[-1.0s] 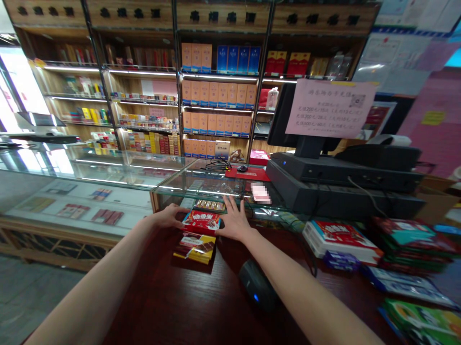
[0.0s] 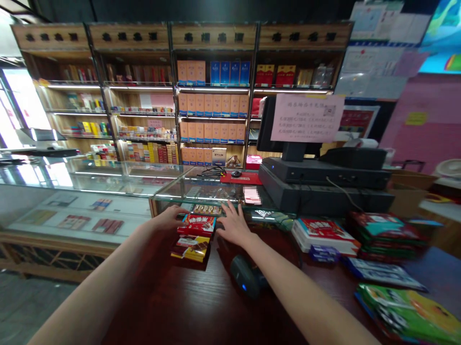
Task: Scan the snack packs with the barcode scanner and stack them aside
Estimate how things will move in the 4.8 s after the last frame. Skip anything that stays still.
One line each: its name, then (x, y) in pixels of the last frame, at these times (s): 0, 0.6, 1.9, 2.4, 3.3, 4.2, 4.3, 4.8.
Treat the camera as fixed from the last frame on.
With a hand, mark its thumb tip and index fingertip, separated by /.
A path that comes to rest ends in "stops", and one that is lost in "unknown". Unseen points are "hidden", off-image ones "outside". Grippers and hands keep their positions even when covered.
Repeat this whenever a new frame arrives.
red snack pack with blue ends: (322, 228) (322, 228) (322, 228) (320, 229) (292, 232) (255, 225) stops
right hand: (217, 231)/(217, 224) (256, 238)/(252, 230) (335, 247)/(335, 232) (336, 247)/(335, 231) (307, 248)/(306, 233) (281, 244)/(271, 227) (281, 244)/(270, 227) (281, 243)/(273, 233)

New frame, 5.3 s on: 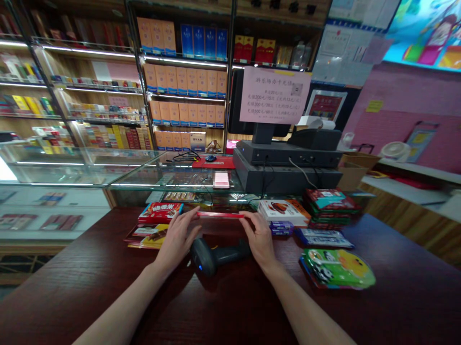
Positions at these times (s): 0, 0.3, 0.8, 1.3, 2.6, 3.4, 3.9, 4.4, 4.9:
red snack pack with blue ends: (220, 215) (217, 217) (216, 220) (214, 219) (196, 209) (196, 208) (196, 208) (196, 208) (205, 215)
black barcode scanner: (215, 257) (215, 257) (215, 257) (215, 257) (213, 257) (218, 238) (215, 249) (212, 262) (212, 261)
left hand: (198, 227)/(199, 209) (196, 227)/(195, 203) (197, 227)/(198, 203) (196, 229)/(198, 206) (181, 221)/(180, 198) (179, 221)/(180, 198) (179, 222)/(180, 199) (180, 221)/(180, 199) (187, 225)/(190, 202)
right hand: (243, 219)/(239, 215) (241, 215)/(237, 212) (239, 215)/(235, 212) (239, 216)/(237, 208) (222, 271)/(214, 240) (223, 252)/(220, 232) (222, 264)/(217, 242) (221, 277)/(214, 254) (232, 231)/(232, 213)

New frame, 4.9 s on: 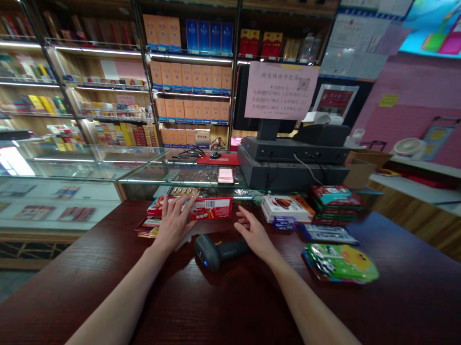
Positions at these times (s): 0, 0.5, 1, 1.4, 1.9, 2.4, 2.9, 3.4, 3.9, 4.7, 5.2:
red snack pack with blue ends: (210, 208) (215, 211) (216, 211) (218, 209) (221, 208) (220, 212) (217, 214) (204, 208) (177, 200) (166, 204) (167, 204)
left hand: (193, 217)/(196, 196) (196, 219)/(202, 199) (194, 218)/(201, 196) (199, 214)/(197, 201) (203, 217)/(201, 212) (201, 222)/(198, 198) (198, 225)/(198, 200) (183, 217)/(185, 194) (158, 210)/(162, 189) (149, 212)/(162, 198) (151, 210)/(162, 199)
right hand: (236, 224)/(236, 207) (234, 225)/(233, 207) (232, 226)/(233, 207) (235, 220)/(236, 207) (239, 219)/(240, 210) (240, 228)/(243, 199) (239, 230)/(237, 202) (223, 223)/(221, 196) (193, 215)/(193, 190) (181, 217)/(186, 197) (181, 216)/(185, 201)

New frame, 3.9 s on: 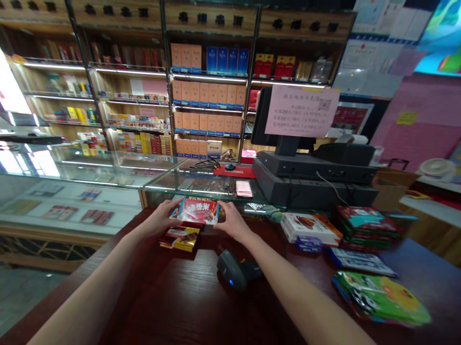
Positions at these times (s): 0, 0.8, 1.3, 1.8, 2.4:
red snack pack with blue ends: (199, 211) (187, 214) stops
left hand: (181, 220)/(185, 199) (173, 222)/(184, 208) (175, 220)/(183, 209) (175, 220)/(181, 209) (175, 218)/(179, 209)
right hand: (214, 228)/(215, 202) (201, 229)/(204, 208) (200, 228)/(204, 212) stops

